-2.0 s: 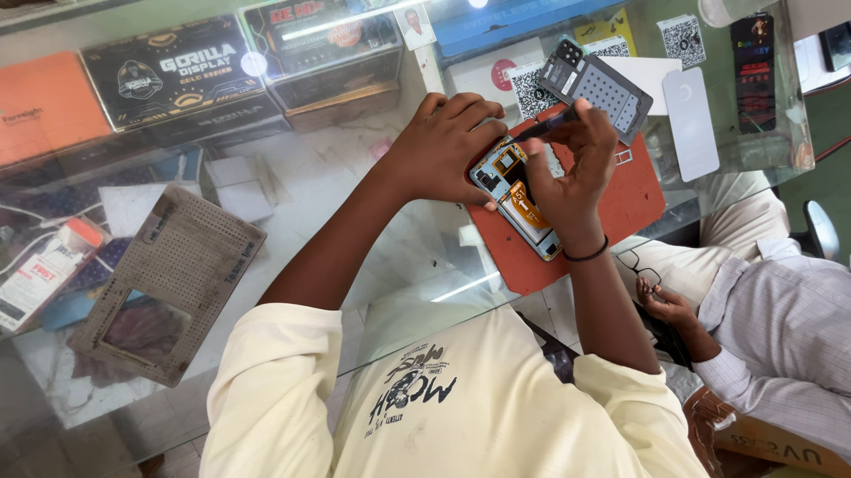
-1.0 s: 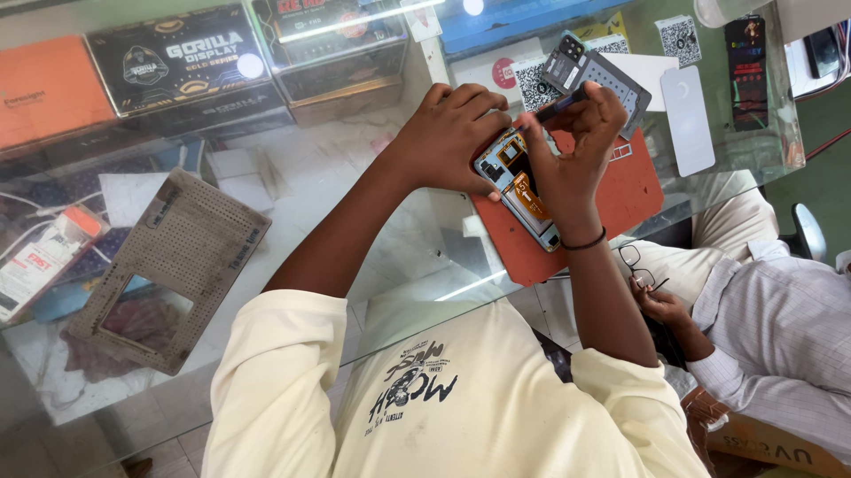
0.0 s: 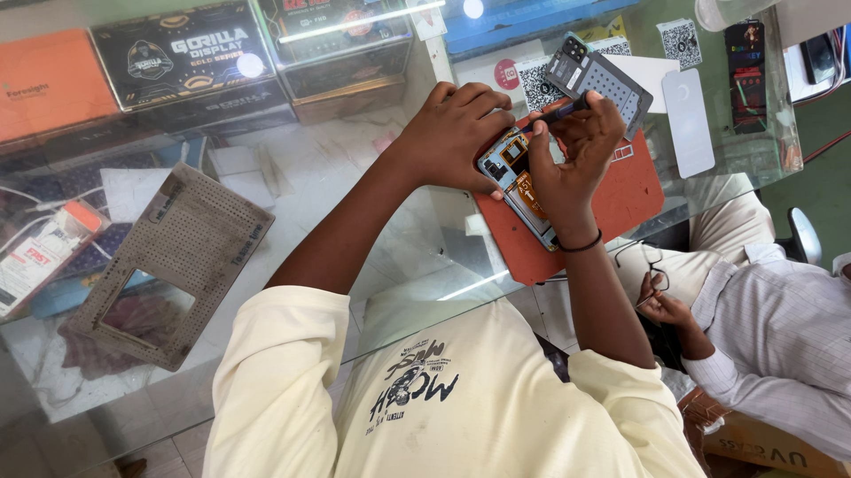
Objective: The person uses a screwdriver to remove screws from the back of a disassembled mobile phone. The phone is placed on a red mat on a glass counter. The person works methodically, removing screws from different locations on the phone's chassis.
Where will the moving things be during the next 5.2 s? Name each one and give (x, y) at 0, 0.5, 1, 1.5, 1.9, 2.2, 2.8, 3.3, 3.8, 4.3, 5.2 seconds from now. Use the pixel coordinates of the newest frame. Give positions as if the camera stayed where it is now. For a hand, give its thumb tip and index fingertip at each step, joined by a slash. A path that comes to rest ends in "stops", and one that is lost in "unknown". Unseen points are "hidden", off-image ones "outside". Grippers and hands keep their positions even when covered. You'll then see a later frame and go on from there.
blue and black precision screwdriver: (556, 114) (556, 111) (547, 107) (547, 109) (551, 108) (554, 109) (554, 112) (552, 113) (578, 135) (561, 168) (581, 140)
left hand: (493, 202)/(508, 121) (493, 200)/(507, 121) (493, 201)/(507, 121) (493, 200)/(506, 122) (493, 200)/(507, 121) (493, 201)/(507, 121) (493, 200)/(507, 120) (496, 177)/(500, 128) (510, 135)/(502, 130) (503, 128)/(504, 129) (502, 135)/(501, 131)
right hand: (539, 126)/(589, 97) (536, 121)/(589, 93) (534, 124)/(576, 92) (535, 115)/(572, 90) (535, 113)/(584, 84) (540, 114)/(591, 83) (540, 116)/(591, 91) (543, 114)/(594, 87) (566, 133)/(627, 127) (544, 169)/(592, 183) (574, 131)/(627, 139)

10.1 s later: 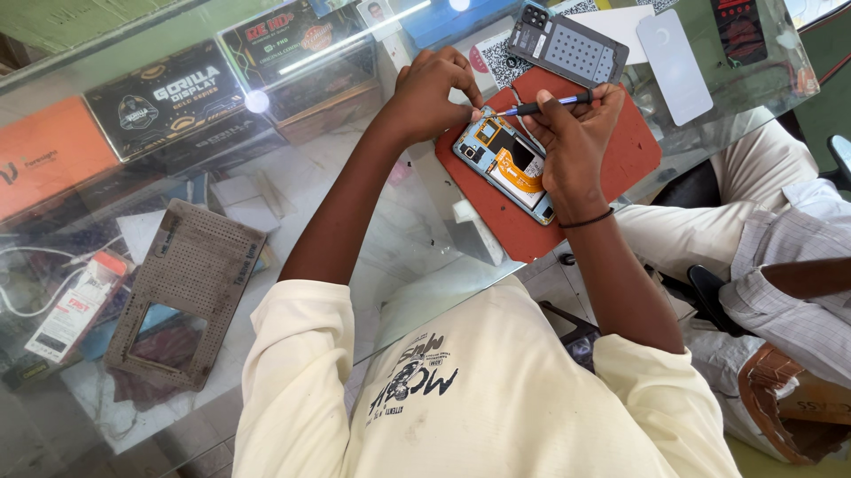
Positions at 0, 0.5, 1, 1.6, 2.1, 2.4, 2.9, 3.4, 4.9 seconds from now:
blue and black precision screwdriver: (545, 105) (549, 106) (548, 108) (561, 107) (605, 163) (610, 167) (610, 173) stops
opened phone with orange ribbon cable: (504, 166) (503, 166) (503, 164) (502, 165) (517, 173) (516, 176) (519, 178) (528, 176) (526, 172)
left hand: (476, 122)/(477, 112) (474, 120)/(477, 111) (471, 118)/(476, 111) (480, 107)/(480, 95) (473, 125)/(486, 90) (476, 125)/(487, 87) (481, 127)/(494, 85) (489, 131)/(496, 88) (493, 114)/(499, 96)
right hand: (548, 92)/(587, 90) (546, 96)/(591, 91) (543, 98)/(591, 95) (566, 95)/(608, 97) (614, 156)/(659, 162) (618, 161)/(659, 163) (608, 172)/(652, 164) (602, 178)/(643, 161) (607, 179)/(648, 162)

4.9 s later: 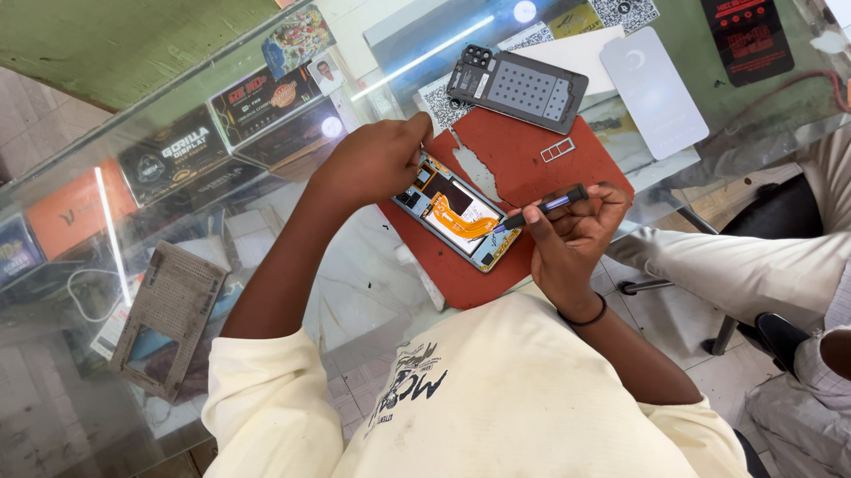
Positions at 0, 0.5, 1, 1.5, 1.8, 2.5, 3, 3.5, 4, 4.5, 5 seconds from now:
blue and black precision screwdriver: (536, 210) (540, 210) (588, 211) (619, 230) (622, 228) (629, 233) (629, 231) (625, 231) (623, 232) (616, 228) (608, 234)
opened phone with orange ribbon cable: (455, 211) (457, 210) (450, 212) (456, 211) (457, 210) (465, 214) (474, 218) (475, 217) (468, 216) (463, 209) (461, 209)
left hand: (410, 161)/(414, 143) (409, 168)/(410, 144) (485, 250)/(511, 224) (509, 253)/(538, 211) (516, 256)/(547, 212) (515, 270)/(530, 260) (518, 263)/(525, 255) (507, 250)/(523, 240) (498, 256)/(510, 250) (504, 246)/(513, 237) (482, 281)/(517, 222)
right hand: (535, 212)/(584, 190) (540, 210)/(590, 189) (597, 204)/(649, 192) (636, 224)/(688, 225) (636, 224)/(693, 223) (646, 226)/(696, 224) (637, 224)/(692, 223) (637, 226)/(687, 226) (633, 227)/(688, 224) (627, 223)/(678, 219) (607, 231)/(670, 223)

